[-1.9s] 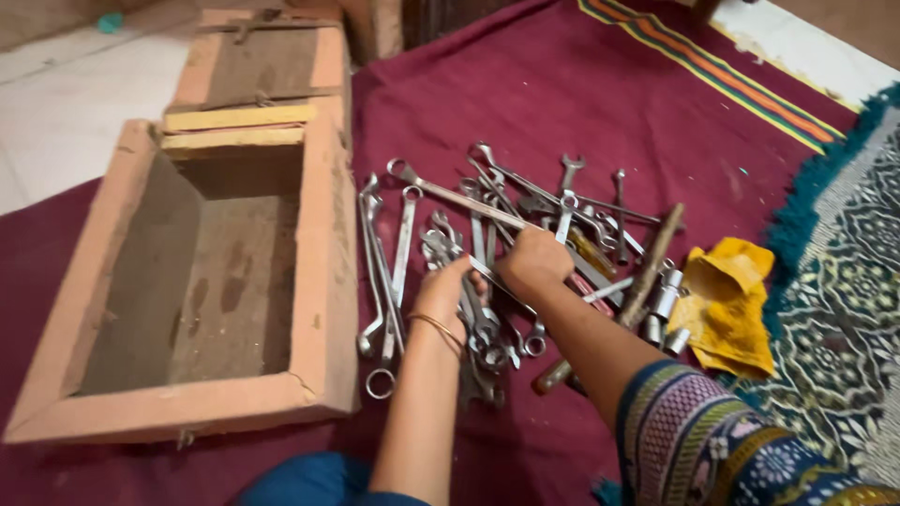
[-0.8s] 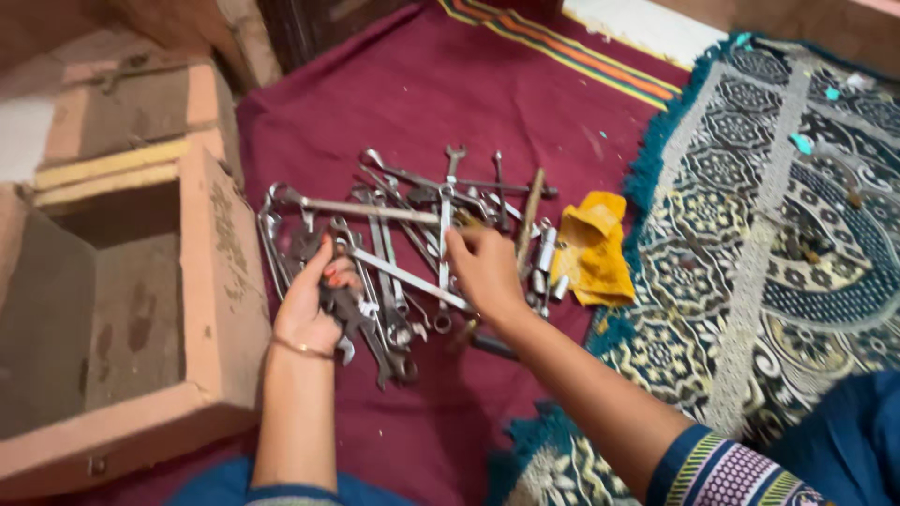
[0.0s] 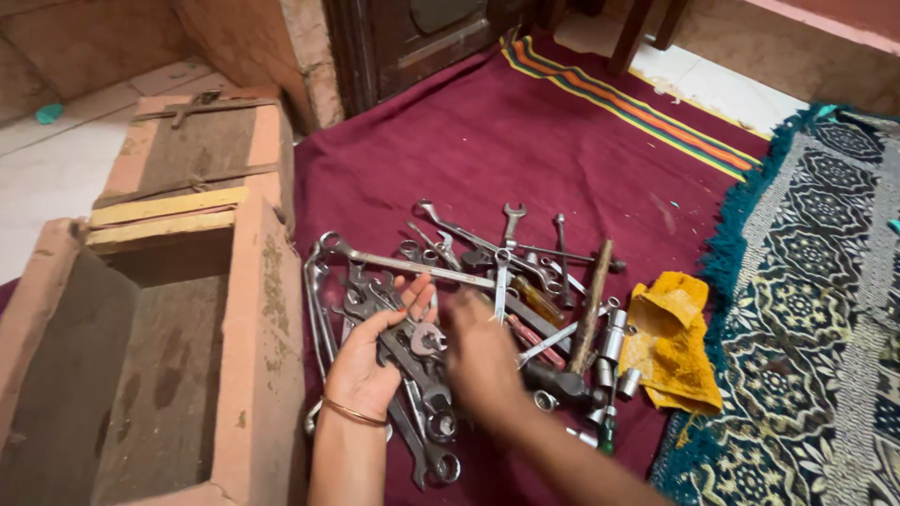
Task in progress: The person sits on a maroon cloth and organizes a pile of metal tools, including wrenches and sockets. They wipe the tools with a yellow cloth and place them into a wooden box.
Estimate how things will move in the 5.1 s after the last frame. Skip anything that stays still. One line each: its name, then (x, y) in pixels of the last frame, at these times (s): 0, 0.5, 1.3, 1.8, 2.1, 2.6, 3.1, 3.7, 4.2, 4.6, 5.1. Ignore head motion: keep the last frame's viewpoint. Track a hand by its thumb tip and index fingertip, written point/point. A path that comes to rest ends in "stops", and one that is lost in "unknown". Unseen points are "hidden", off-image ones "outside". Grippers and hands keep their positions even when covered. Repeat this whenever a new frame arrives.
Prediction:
bunch of small dark wrenches: (401, 351) (399, 351) (411, 368) (410, 359) (408, 357) (374, 382) (415, 337) (401, 350) (409, 370) (418, 356) (418, 353)
long silver ring spanner: (415, 267) (405, 289) (429, 337) stops
silver combination wrench: (457, 358) (449, 366) (480, 389) (477, 400) (469, 412) hidden hidden hidden hidden hidden hidden
left hand: (399, 316)/(399, 283) (397, 315)/(401, 291) (412, 328)/(414, 308) (411, 323)/(410, 297) (379, 290)/(409, 287) (352, 305)/(384, 284) (436, 323)/(429, 319) (403, 309)/(413, 300) (397, 303)/(403, 303) (412, 310)/(420, 307) (434, 315)/(435, 315)
right hand: (459, 341)/(458, 307) (459, 338)/(454, 314) (468, 321)/(490, 299) (485, 300)/(489, 299) (445, 270)/(440, 278) (428, 333)/(386, 331) (465, 324)/(434, 312) (444, 344)/(412, 344) (465, 361)/(453, 337) (407, 374)/(447, 365) (460, 354)/(424, 357)

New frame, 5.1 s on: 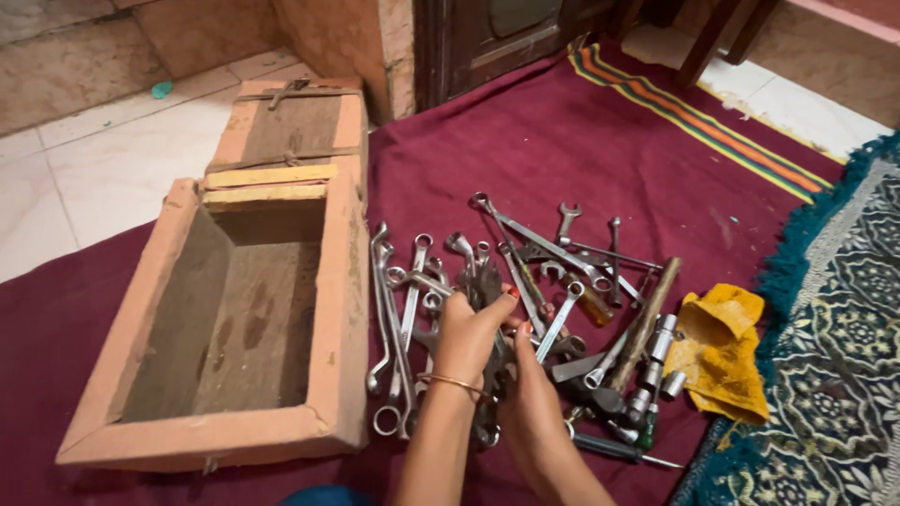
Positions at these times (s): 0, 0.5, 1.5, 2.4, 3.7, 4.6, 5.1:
bunch of small dark wrenches: (489, 330) (331, 310) (266, 317) (249, 293) stops
bunch of large open-end wrenches: hidden hidden hidden hidden hidden (433, 373) (444, 389)
left hand: (510, 296)/(510, 297) (356, 259)/(373, 249) (282, 279)/(282, 286) (165, 260)/(169, 225) (178, 243)/(180, 215) (425, 372)/(403, 364) (452, 383)/(463, 391)
right hand: (530, 334)/(494, 334) (370, 302)/(337, 307) (267, 286)/(248, 299) (268, 303)/(272, 284) (375, 354)/(362, 337) (539, 414)/(538, 397) (459, 369)/(448, 385)

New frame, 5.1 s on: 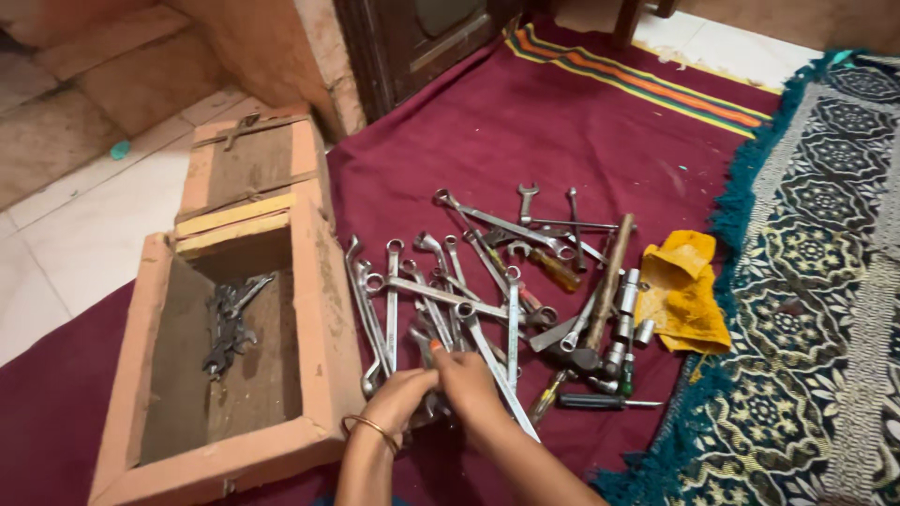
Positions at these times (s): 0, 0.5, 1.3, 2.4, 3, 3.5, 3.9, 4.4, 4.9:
bunch of large open-end wrenches: (430, 377) (388, 347) (391, 354) (381, 337) (387, 345) (386, 348) (386, 344) (413, 354) (418, 331)
left hand: (437, 370)/(449, 376) (387, 319)/(398, 312) (391, 326)/(398, 321) (380, 304)/(403, 318) (393, 314)/(407, 324) (397, 315)/(405, 330) (400, 313)/(405, 330) (412, 301)/(433, 313) (391, 289)/(409, 314)
right hand: (440, 355)/(433, 372) (434, 368)/(437, 354) (441, 413)/(452, 400) (434, 345)/(431, 319) (432, 356)/(439, 331) (435, 365)/(442, 344) (407, 336)/(434, 321) (428, 236)/(427, 258) (505, 243)/(529, 245)

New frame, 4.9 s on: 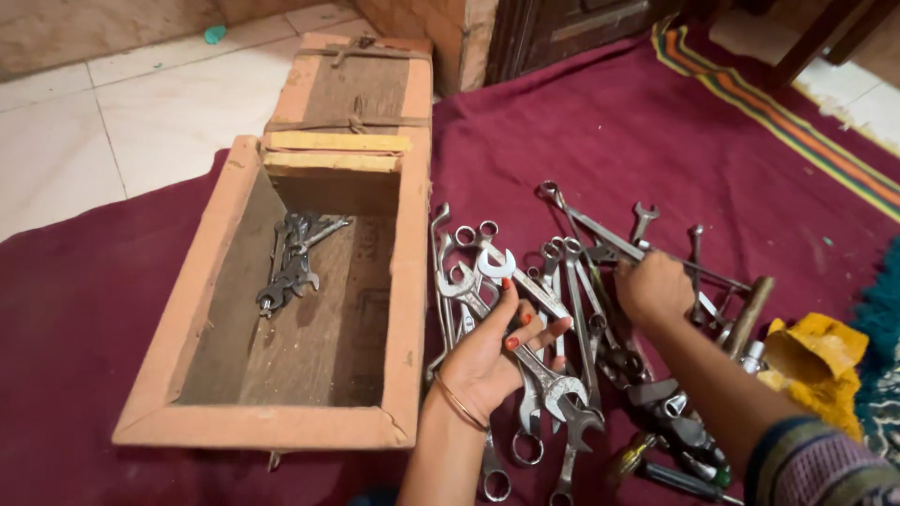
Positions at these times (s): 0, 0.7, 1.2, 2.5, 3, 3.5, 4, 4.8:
bunch of large open-end wrenches: (523, 344) (524, 380) (518, 360) (518, 336) (516, 340) (516, 360) (482, 403) (474, 392)
long silver ring spanner: (534, 292) (534, 292) (534, 292) (534, 292) (534, 292) (534, 292) (534, 292) (570, 266)
small open-end wrench: (641, 225) (658, 268) hidden hidden hidden hidden hidden hidden
left hand: (502, 282)/(519, 321) (523, 304)/(532, 320) (525, 313)/(534, 312) (484, 272)/(536, 296) (489, 274)/(527, 289) (511, 293)/(533, 306) (494, 354)/(496, 352) (486, 335)/(490, 331)
right hand: (621, 262)/(646, 272) (675, 288)/(673, 313) (633, 308)/(633, 296) (591, 307)/(609, 313) (575, 300)/(593, 317) (649, 305)/(651, 304) (602, 374)/(603, 356) (564, 336)/(556, 297)

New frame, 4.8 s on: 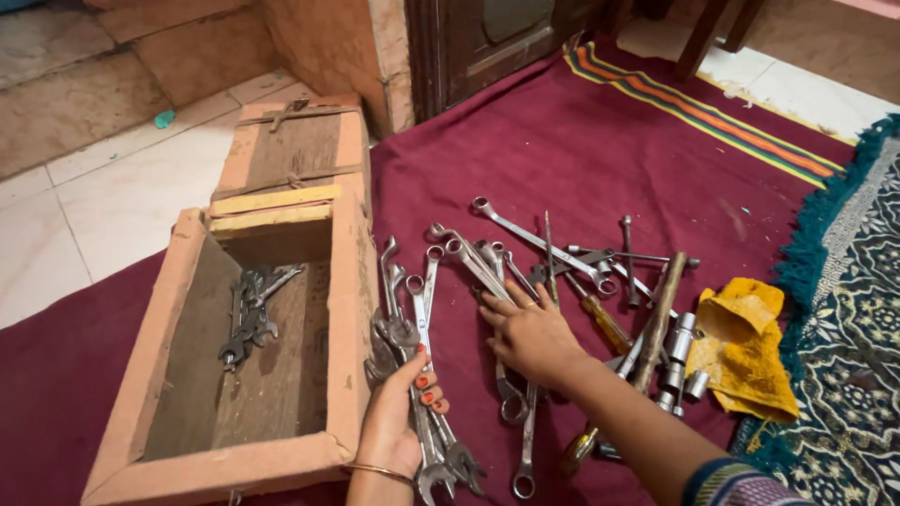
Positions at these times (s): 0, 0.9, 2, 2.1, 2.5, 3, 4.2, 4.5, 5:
bunch of large open-end wrenches: (422, 408) (441, 397) (458, 399) (451, 403) (292, 345) (259, 316) (272, 309) (286, 325) (286, 325)
wooden-handled hammer: (657, 326) (687, 344) (671, 370) stops
long silver ring spanner: (489, 278) (476, 291) stops
flat steel chisel: hidden hidden (493, 381) (491, 386) (342, 326) (292, 293) hidden hidden hidden
left hand: (426, 354)/(430, 350) (441, 332)/(458, 341) (486, 348)/(493, 359) (486, 353)/(496, 364) (320, 288)/(340, 289) (283, 288)/(296, 289) (343, 338)/(344, 297) (296, 260)/(295, 238) (439, 338)/(417, 319)
right hand: (501, 342)/(491, 308) (628, 404)/(623, 385) (512, 272)/(504, 272) (519, 271)/(505, 275) (343, 287)/(325, 295) (285, 287)/(274, 295) (283, 281)/(273, 245) (397, 292)/(419, 283) (452, 349)/(457, 345)

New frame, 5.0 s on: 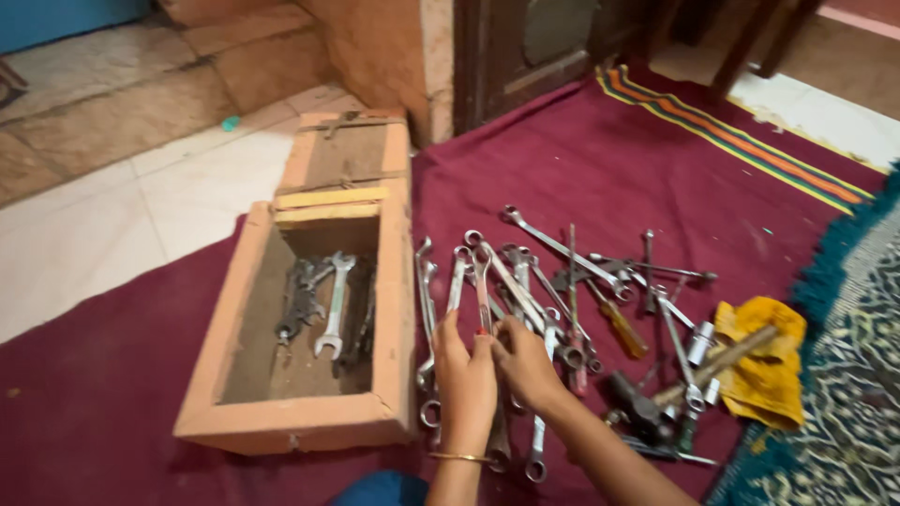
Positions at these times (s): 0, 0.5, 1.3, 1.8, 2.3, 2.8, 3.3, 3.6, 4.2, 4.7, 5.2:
bunch of ring spanners: hidden hidden (520, 314) (525, 324) (526, 320) (556, 343) (507, 345) (504, 341) (522, 363) (506, 356) (507, 357)
silver ring spanner: (541, 408) (541, 408) (569, 404) (569, 384) (569, 384) (569, 384) (569, 384) (569, 384) (569, 384) (575, 379) (567, 360)
dark adjustable wrench: (584, 273) (584, 273) (584, 273) (584, 273) (584, 273) (584, 273) (584, 273) (597, 266) (559, 299) (503, 340) (502, 349)
left hand: (480, 327)/(460, 310) (486, 363)/(492, 363) (525, 379)/(514, 336) (517, 359)/(519, 340) (523, 321)/(513, 320) (538, 322)/(596, 334) (489, 303)/(499, 307) (500, 305)/(520, 305) (497, 306)/(533, 301) (502, 311)/(513, 301) (499, 313)/(516, 304)
right hand: (489, 341)/(493, 338) (545, 348)/(548, 340) (573, 350)/(571, 341) (531, 347)/(550, 348) (582, 376)/(587, 393) (601, 382)/(601, 377) (580, 300)/(567, 303) (587, 285)/(572, 266) (535, 274)/(545, 280) (570, 328)/(582, 311) (565, 291)/(571, 277)

